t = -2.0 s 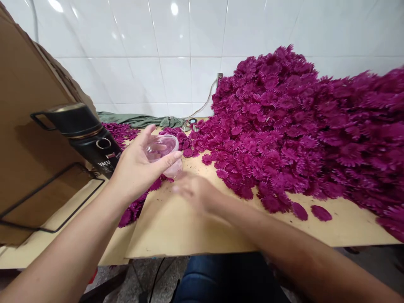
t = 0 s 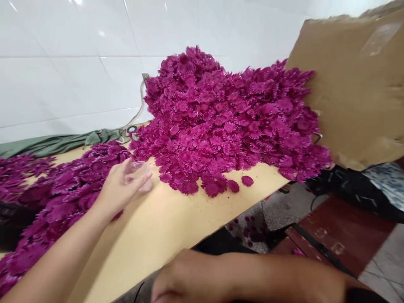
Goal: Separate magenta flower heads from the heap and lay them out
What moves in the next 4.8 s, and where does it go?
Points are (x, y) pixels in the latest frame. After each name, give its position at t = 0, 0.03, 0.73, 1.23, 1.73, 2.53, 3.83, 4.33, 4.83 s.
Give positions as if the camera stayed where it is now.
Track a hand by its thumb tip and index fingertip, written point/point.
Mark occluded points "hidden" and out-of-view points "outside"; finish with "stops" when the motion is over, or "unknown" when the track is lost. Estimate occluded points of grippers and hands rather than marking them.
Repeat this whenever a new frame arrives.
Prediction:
right hand: outside (162, 301)/outside (215, 183)/(215, 180) (214, 163)/(212, 161) (238, 183)/(238, 178) (229, 170)/(223, 166) (186, 161)/(187, 150) (197, 139)/(194, 143) (189, 148)/(190, 138)

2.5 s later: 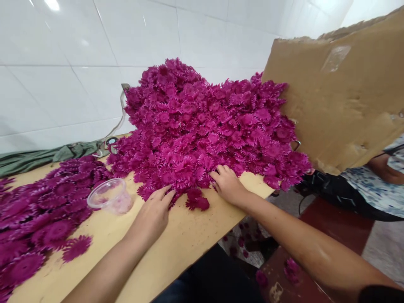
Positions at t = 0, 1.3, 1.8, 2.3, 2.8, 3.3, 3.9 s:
small stack of magenta flower heads: hidden (172, 172) (175, 167) (168, 167) (169, 165) (168, 171) (159, 173)
left hand: (166, 201)/(176, 191) (171, 168)/(168, 183) (177, 169)/(178, 175) (174, 166)/(165, 178) (176, 169)/(167, 180) (167, 164)/(169, 178) (168, 172)/(165, 179)
right hand: (214, 182)/(209, 178) (165, 179)/(167, 165) (177, 153)/(175, 157) (168, 164)/(169, 152) (179, 147)/(177, 152) (164, 174)/(164, 172) (177, 146)/(180, 131)

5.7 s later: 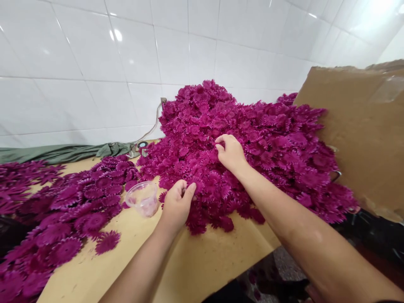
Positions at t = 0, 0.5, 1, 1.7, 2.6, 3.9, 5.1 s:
left hand: (196, 183)/(187, 194) (197, 180)/(193, 192) (201, 184)/(195, 193) (195, 182)/(191, 194) (197, 182)/(193, 191) (195, 179)/(194, 191) (195, 182)/(191, 185)
right hand: (215, 148)/(211, 145) (192, 180)/(194, 183) (198, 171)/(196, 166) (207, 155)/(206, 148) (207, 156)/(205, 152) (189, 189)/(189, 181) (190, 188)/(189, 181)

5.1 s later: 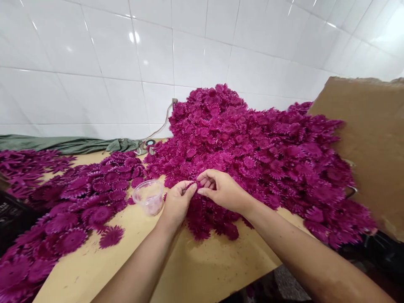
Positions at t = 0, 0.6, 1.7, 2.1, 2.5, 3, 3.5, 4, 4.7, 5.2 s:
small stack of magenta flower heads: (196, 184) (196, 184) (197, 186) (195, 180) (199, 185) (205, 188) (203, 191) (206, 188) (199, 188) (196, 186)
left hand: (204, 184)/(199, 188) (207, 186)/(199, 193) (205, 185)/(199, 199) (203, 184)/(198, 195) (204, 185)/(195, 199) (210, 190)/(207, 197) (209, 189)/(197, 202) (213, 191)/(206, 203) (203, 181)/(199, 200) (208, 186)/(202, 193)
right hand: (198, 191)/(197, 184) (213, 163)/(210, 166) (221, 155)/(215, 155) (200, 178)/(200, 178) (195, 192)/(198, 188) (231, 152)/(227, 150) (200, 193)/(201, 192) (217, 171)/(215, 175) (200, 195)/(205, 196) (229, 160)/(224, 155)

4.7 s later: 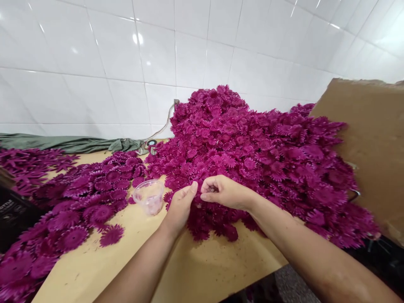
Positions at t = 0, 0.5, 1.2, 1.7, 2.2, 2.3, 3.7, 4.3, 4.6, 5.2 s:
small stack of magenta flower heads: (198, 189) (196, 187) (200, 184) (200, 180) (200, 184) (201, 188) (265, 207) (251, 204) (255, 208) (254, 204)
left hand: (202, 182)/(198, 200) (207, 187)/(202, 194) (203, 184)/(201, 196) (203, 185)/(202, 196) (201, 186)/(201, 182) (206, 190)/(208, 189) (212, 179)/(216, 171) (242, 201)/(248, 193) (255, 211)/(258, 205) (258, 206)/(257, 200)
right hand: (199, 196)/(205, 197) (229, 161)/(224, 156) (209, 173)/(209, 176) (202, 182)/(201, 182) (201, 183)/(210, 194) (200, 181)/(213, 194) (256, 205)/(257, 214) (256, 205)/(253, 207) (264, 201)/(261, 217) (264, 198)/(262, 214)

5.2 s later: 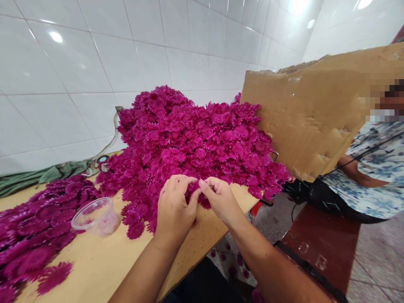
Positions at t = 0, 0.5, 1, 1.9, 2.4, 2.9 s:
small stack of magenta flower heads: (195, 188) (189, 190) (174, 179) (177, 179) hidden hidden
left hand: (198, 189)/(199, 183) (175, 178)/(178, 182) (176, 183)/(167, 175) (178, 185)/(173, 178) (148, 194)/(161, 186) (59, 266)/(64, 253)
right hand: (199, 181)/(203, 193) (191, 193)/(198, 201) (193, 179)/(191, 173) (182, 180)/(183, 181) (196, 154)/(187, 141) (199, 198)/(189, 176)

